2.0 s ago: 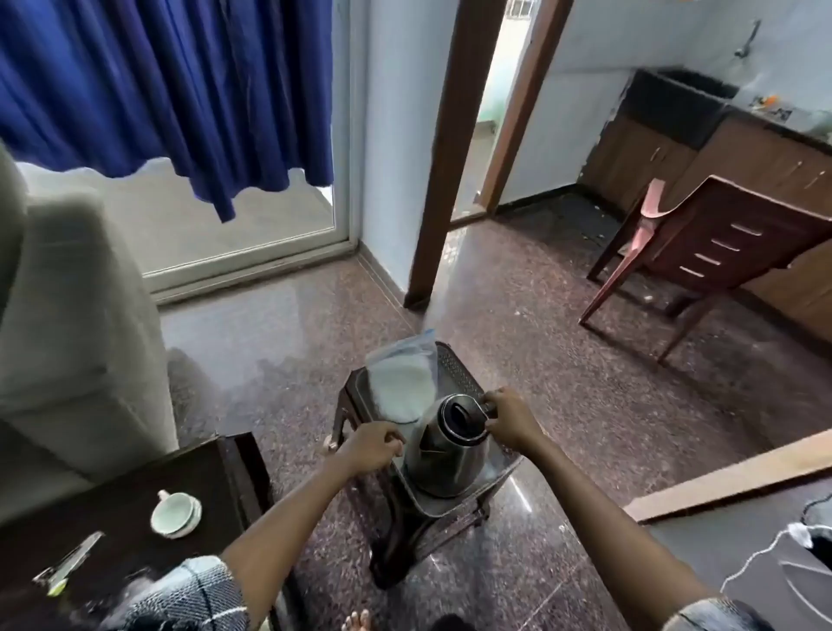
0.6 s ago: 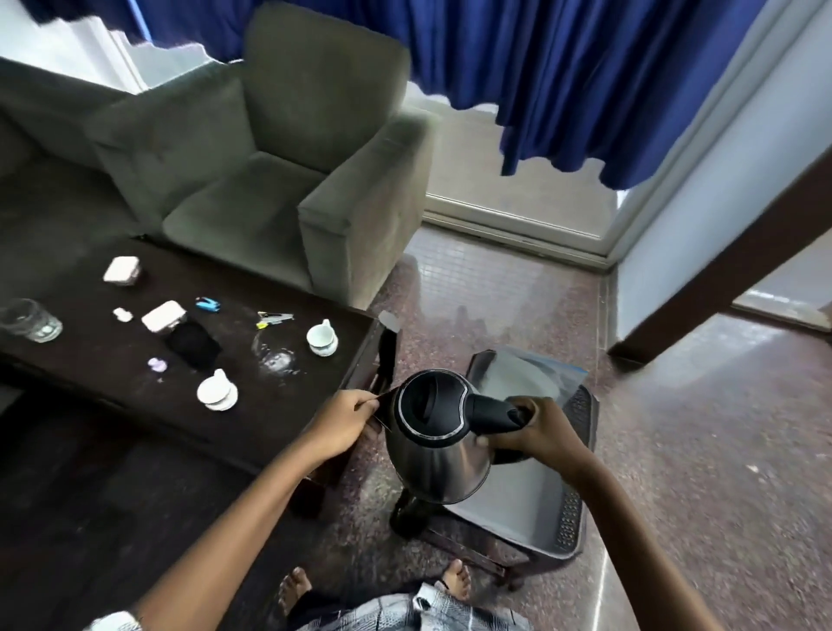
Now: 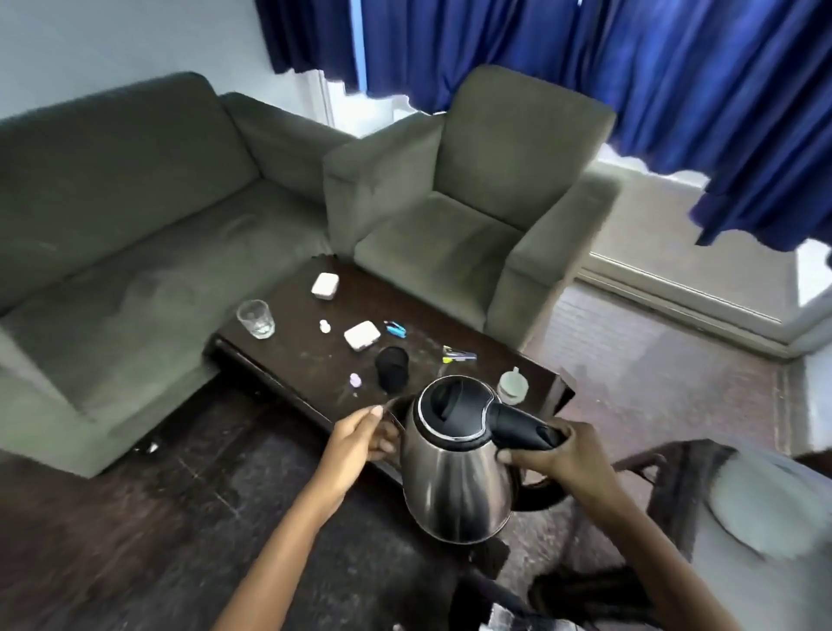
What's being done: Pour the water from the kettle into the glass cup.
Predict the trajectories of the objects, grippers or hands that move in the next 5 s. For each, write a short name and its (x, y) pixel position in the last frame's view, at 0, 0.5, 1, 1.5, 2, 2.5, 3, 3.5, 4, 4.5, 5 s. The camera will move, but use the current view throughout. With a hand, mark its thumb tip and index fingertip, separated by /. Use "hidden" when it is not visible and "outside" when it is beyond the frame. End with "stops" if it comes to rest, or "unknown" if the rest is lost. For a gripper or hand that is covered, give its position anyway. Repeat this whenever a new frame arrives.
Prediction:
steel electric kettle with black handle: (459, 459) (322, 363) (263, 301) (232, 287) (239, 300) (232, 295) (235, 297) stops
left hand: (379, 408)/(399, 418) (232, 316)/(247, 307) (211, 268)/(224, 267) (212, 300)/(225, 298) (216, 333)/(241, 320) (219, 339)/(243, 316) (218, 336)/(243, 316) (218, 332)/(244, 316) (218, 330)/(244, 317) stops
right hand: (498, 463)/(518, 451) (339, 356)/(365, 358) (274, 297)/(297, 300) (242, 291)/(251, 285) (241, 296)/(256, 300) (238, 294)/(245, 291) (239, 293)/(249, 295) stops

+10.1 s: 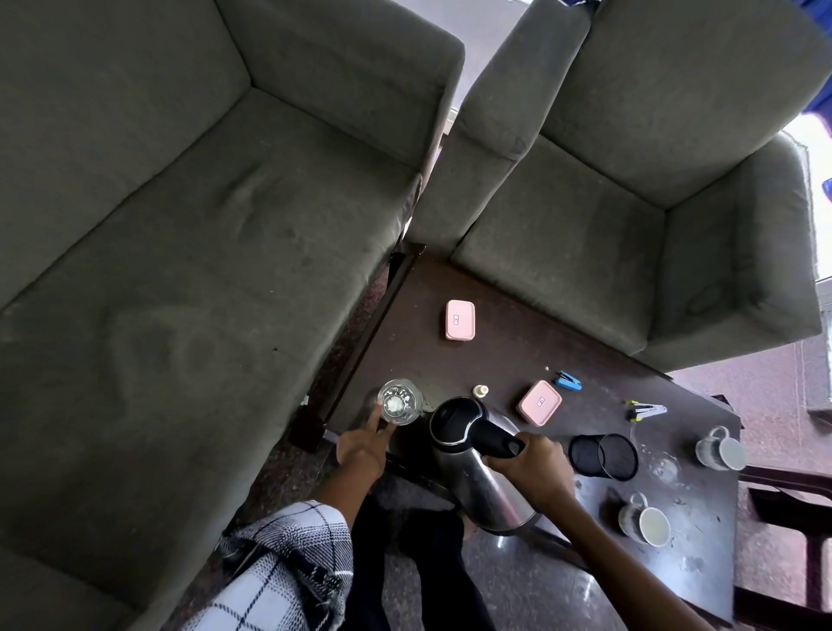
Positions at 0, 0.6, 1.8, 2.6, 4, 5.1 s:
left hand: (366, 460)/(390, 416) (366, 457)/(390, 415) (378, 430)/(374, 394) (390, 415)/(380, 380) (374, 405)/(378, 377) (370, 409)/(378, 375)

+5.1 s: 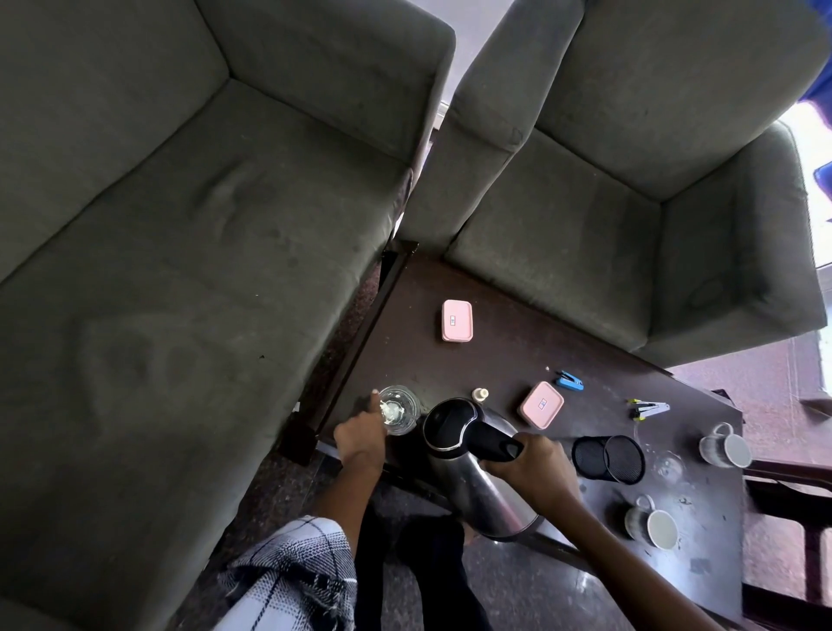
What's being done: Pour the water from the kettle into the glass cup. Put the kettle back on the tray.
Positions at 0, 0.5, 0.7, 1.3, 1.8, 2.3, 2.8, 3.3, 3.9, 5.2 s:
steel electric kettle with black handle: (478, 467) (478, 467) (478, 467) (475, 467) (474, 468) (472, 468) (467, 470) (468, 474) (497, 474) outside
left hand: (365, 419)/(372, 382) (367, 419)/(373, 382) (363, 418)/(372, 381) (371, 419)/(372, 382) (367, 418)/(372, 382) (363, 419)/(371, 382) (368, 419)/(371, 382) (363, 420)/(371, 384) (409, 405)/(417, 406) outside
right hand: (480, 457)/(515, 467) (481, 456)/(514, 464) (480, 456)/(515, 465) (478, 456)/(514, 467) (477, 458)/(513, 467) (476, 458)/(510, 465) (473, 461)/(506, 468) (474, 467)/(507, 476) (521, 489)/(546, 491) outside

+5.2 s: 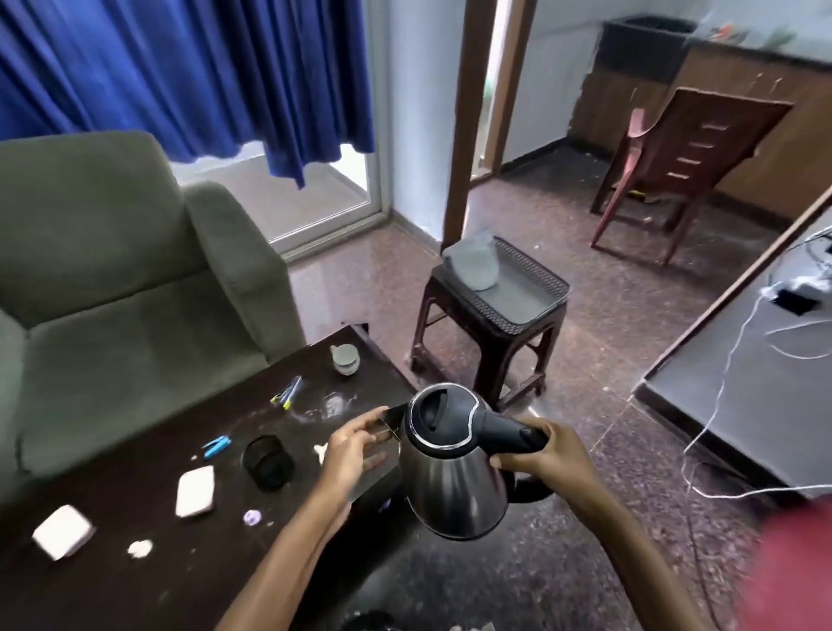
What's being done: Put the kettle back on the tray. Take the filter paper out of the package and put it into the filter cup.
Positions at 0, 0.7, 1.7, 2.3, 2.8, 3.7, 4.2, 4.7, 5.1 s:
steel electric kettle with black handle: (454, 461) (554, 288) (526, 251) (528, 259) (526, 258) (526, 258) hidden hidden hidden
clear zip bag with blue seal: (472, 261) (472, 261) (472, 261) (472, 261) (472, 261) (422, 277) (367, 413) (253, 493) (153, 519)
left hand: (370, 443)/(390, 411) (495, 283)/(509, 269) (500, 256)/(487, 254) (506, 270)/(499, 271) (489, 239)/(486, 241) (449, 277)/(436, 274) (402, 409)/(376, 418) (249, 506)/(247, 503) (107, 514)/(108, 525)
right hand: (491, 463)/(506, 448) (582, 298)/(587, 291) (557, 246)/(545, 247) (561, 254)/(549, 251) (497, 235)/(492, 233) (456, 260)/(456, 254) (436, 397)/(427, 419) (239, 460)/(240, 479) (114, 511)/(100, 522)

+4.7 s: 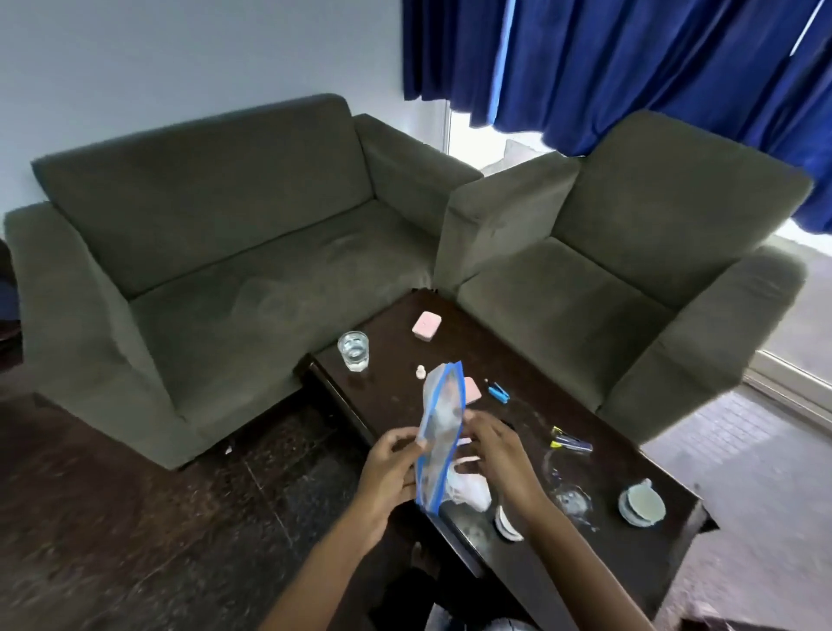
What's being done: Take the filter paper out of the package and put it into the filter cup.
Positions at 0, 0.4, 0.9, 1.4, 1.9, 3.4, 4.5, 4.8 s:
clear zip bag with blue seal: (446, 440) (421, 371) (393, 319) (381, 301) (396, 306) (415, 301) (400, 345) (402, 370)
white filter paper: hidden hidden hidden hidden hidden (406, 296) (451, 317) (470, 338)
left hand: (426, 441)/(430, 439) (415, 343)/(409, 347) (371, 298)/(373, 287) (350, 273)/(356, 268) (357, 280)/(377, 267) (379, 277)/(404, 252) (377, 327)/(401, 308) (398, 354)/(415, 344)
right hand: (461, 419)/(446, 425) (418, 346)/(411, 342) (396, 300)/(390, 296) (388, 288)/(394, 280) (408, 299)/(398, 297) (410, 285)/(422, 292) (466, 320)/(468, 313) (488, 342)/(487, 331)

